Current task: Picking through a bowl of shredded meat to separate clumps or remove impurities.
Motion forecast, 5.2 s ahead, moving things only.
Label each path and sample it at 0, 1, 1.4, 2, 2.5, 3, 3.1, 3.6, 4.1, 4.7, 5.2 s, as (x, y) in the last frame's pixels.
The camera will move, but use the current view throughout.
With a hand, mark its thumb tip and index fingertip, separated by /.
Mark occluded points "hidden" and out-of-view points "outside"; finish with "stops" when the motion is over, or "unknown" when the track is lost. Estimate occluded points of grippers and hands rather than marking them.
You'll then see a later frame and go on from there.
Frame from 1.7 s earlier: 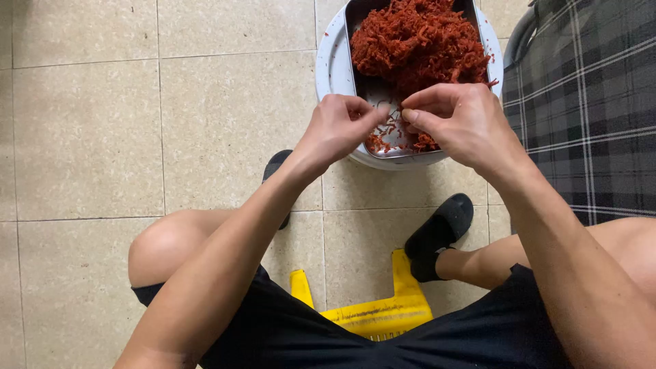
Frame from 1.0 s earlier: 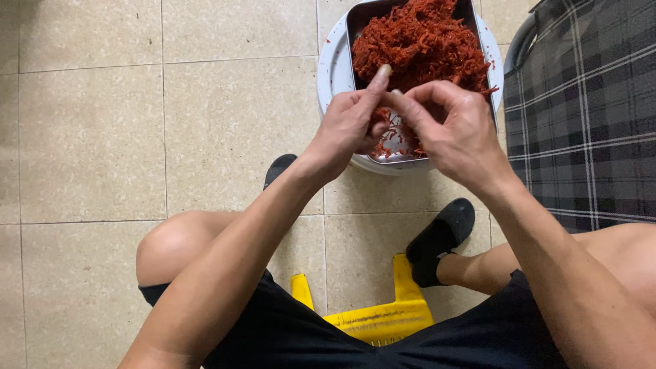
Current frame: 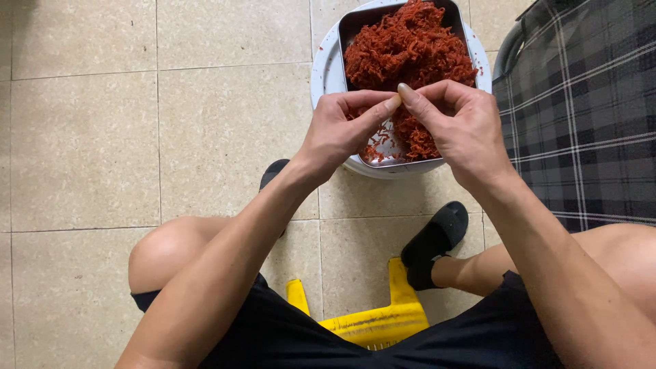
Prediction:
small clump of red shredded meat: (398, 99) (403, 107) (384, 138) (384, 128) (387, 106) (390, 108) (393, 108) (392, 107) (390, 103) (386, 94) (397, 142)
left hand: (391, 105)/(398, 97) (392, 111)/(394, 105) (372, 136)/(375, 135) (374, 133)/(378, 129) (383, 109)/(387, 102) (387, 113)/(392, 106) (380, 110)/(386, 108) (385, 110)/(390, 104) (386, 108)/(390, 103) (378, 97)/(384, 91) (389, 145)/(395, 147)
right hand: (407, 95)/(403, 103) (414, 86)/(406, 101) (404, 140)/(401, 135) (393, 126)/(388, 106) (392, 115)/(392, 92) (395, 101)/(394, 104) (400, 92)/(400, 100) (395, 98)/(393, 108) (397, 97)/(396, 100) (410, 90)/(411, 79) (407, 136)/(409, 135)

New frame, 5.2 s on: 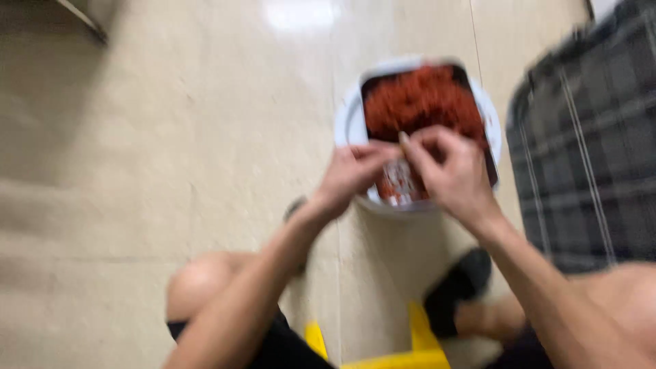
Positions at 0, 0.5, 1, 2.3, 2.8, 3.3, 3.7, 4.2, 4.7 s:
small clump of red shredded meat: (400, 151) (410, 266) (385, 253) (372, 85) (378, 76) (365, 66) (372, 74) (382, 73) (378, 82)
left hand: (393, 154)/(398, 156) (407, 268)/(406, 269) (388, 242)/(395, 262) (360, 90)/(376, 99) (359, 85)/(380, 99) (352, 73)/(376, 86) (361, 74)/(377, 92) (368, 87)/(381, 82) (367, 85)/(379, 84)
right hand: (409, 144)/(412, 144) (423, 255)/(424, 253) (390, 253)/(391, 252) (372, 71)/(374, 72) (387, 53)/(386, 72) (409, 38)/(392, 63) (383, 58)/(379, 71) (391, 56)/(383, 60) (380, 66)/(376, 71)

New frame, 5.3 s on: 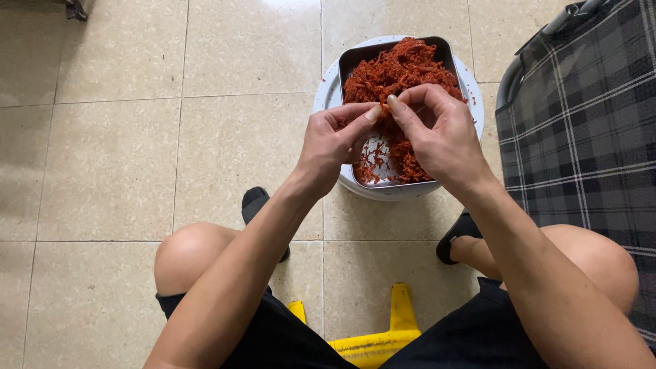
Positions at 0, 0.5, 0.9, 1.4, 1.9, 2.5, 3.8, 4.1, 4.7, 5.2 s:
small clump of red shredded meat: (384, 108) (351, 90) (368, 96) (388, 113) (386, 115) (386, 116) (394, 130) (398, 117) (382, 113) (384, 116)
left hand: (375, 112)/(384, 109) (343, 91)/(355, 89) (354, 93)/(366, 99) (375, 109)/(382, 106) (378, 112)/(383, 113) (378, 113)/(381, 116) (387, 133)/(397, 132) (382, 124)/(391, 123) (372, 113)/(379, 111) (373, 120)/(383, 118)
right hand: (393, 106)/(392, 108) (416, 85)/(416, 92) (427, 84)/(421, 87) (397, 107)/(388, 94) (391, 112)/(389, 103) (394, 114)/(390, 104) (394, 111)/(390, 91) (404, 96)/(396, 101) (399, 108)/(397, 103) (394, 113)/(390, 109)

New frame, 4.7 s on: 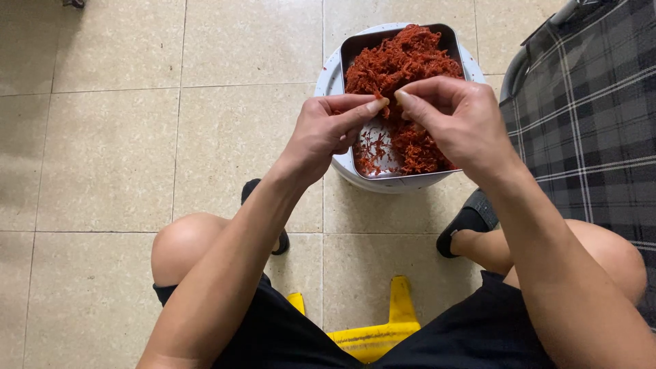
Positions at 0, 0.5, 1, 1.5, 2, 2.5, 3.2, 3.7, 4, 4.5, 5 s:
left hand: (376, 105)/(383, 103) (377, 112)/(387, 111) (385, 116)/(393, 115) (379, 111)/(388, 105) (386, 114)/(392, 111) (374, 104)/(379, 102) (371, 102)/(373, 96) (381, 108)/(385, 108) (377, 108)/(379, 106) (377, 107)/(379, 103) (379, 102)/(380, 118)
right hand: (405, 99)/(402, 95) (398, 105)/(394, 101) (395, 99)/(395, 100) (398, 97)/(392, 98) (395, 96)/(394, 108) (408, 86)/(405, 103) (405, 89)/(394, 105) (394, 100)/(390, 104) (400, 95)/(392, 104) (395, 101)/(388, 105) (408, 90)/(399, 100)

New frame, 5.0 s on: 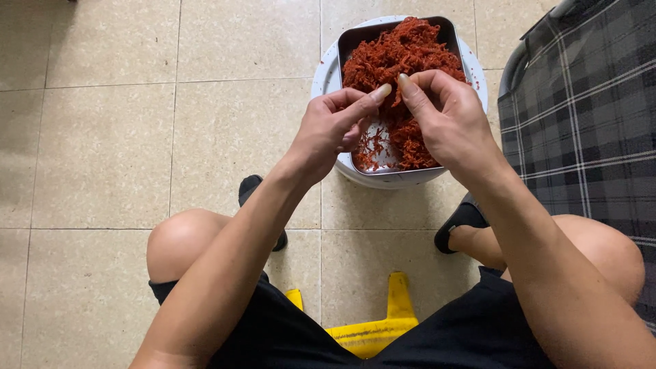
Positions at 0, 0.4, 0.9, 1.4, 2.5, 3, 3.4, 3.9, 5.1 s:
small clump of red shredded meat: (393, 92) (393, 99) (391, 103) (386, 105) (387, 101) (378, 93) (383, 96) (385, 100) (388, 99)
left hand: (376, 95)/(377, 112) (381, 102)/(389, 110) (381, 105)/(388, 103) (377, 104)/(386, 104) (382, 102)/(385, 97) (369, 95)/(373, 92) (374, 97)/(378, 94) (377, 101)/(379, 97) (382, 104)/(386, 96)
right hand: (405, 83)/(396, 93) (396, 89)/(391, 94) (396, 91)/(393, 98) (390, 96)/(390, 99) (392, 90)/(390, 99) (394, 91)/(389, 100) (392, 95)/(387, 92) (391, 93)/(384, 99) (393, 92)/(390, 90)

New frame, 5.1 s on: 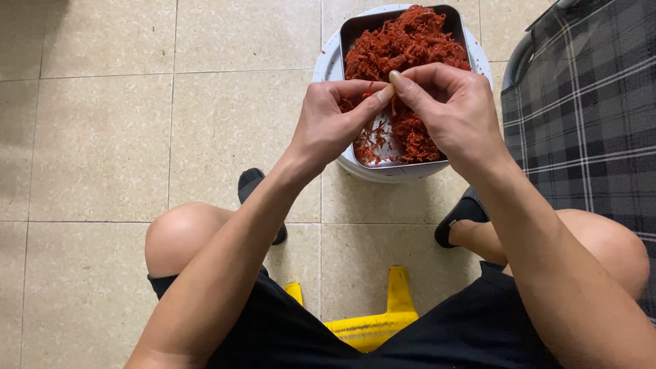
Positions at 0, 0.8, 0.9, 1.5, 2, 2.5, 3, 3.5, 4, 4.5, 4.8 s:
small clump of red shredded meat: (393, 90) (368, 78) (372, 78) (394, 89) (396, 91) (391, 92) (396, 92) (378, 98) (357, 120) (360, 122) (363, 123)
left hand: (386, 95)/(391, 88) (362, 78)/(364, 75) (368, 78)/(370, 72) (385, 91)/(392, 84) (382, 94)/(391, 87) (386, 95)/(390, 90) (385, 95)/(389, 98) (373, 96)/(375, 91) (374, 129)/(371, 125) (363, 74)/(386, 119) (367, 72)/(389, 123)
right hand: (398, 82)/(395, 81) (429, 58)/(424, 58) (414, 76)/(411, 68) (406, 76)/(396, 84) (403, 76)/(393, 87) (397, 84)/(388, 93) (401, 84)/(396, 90) (392, 89)/(390, 94) (392, 131)/(384, 114) (383, 104)/(383, 106) (384, 99)/(386, 100)

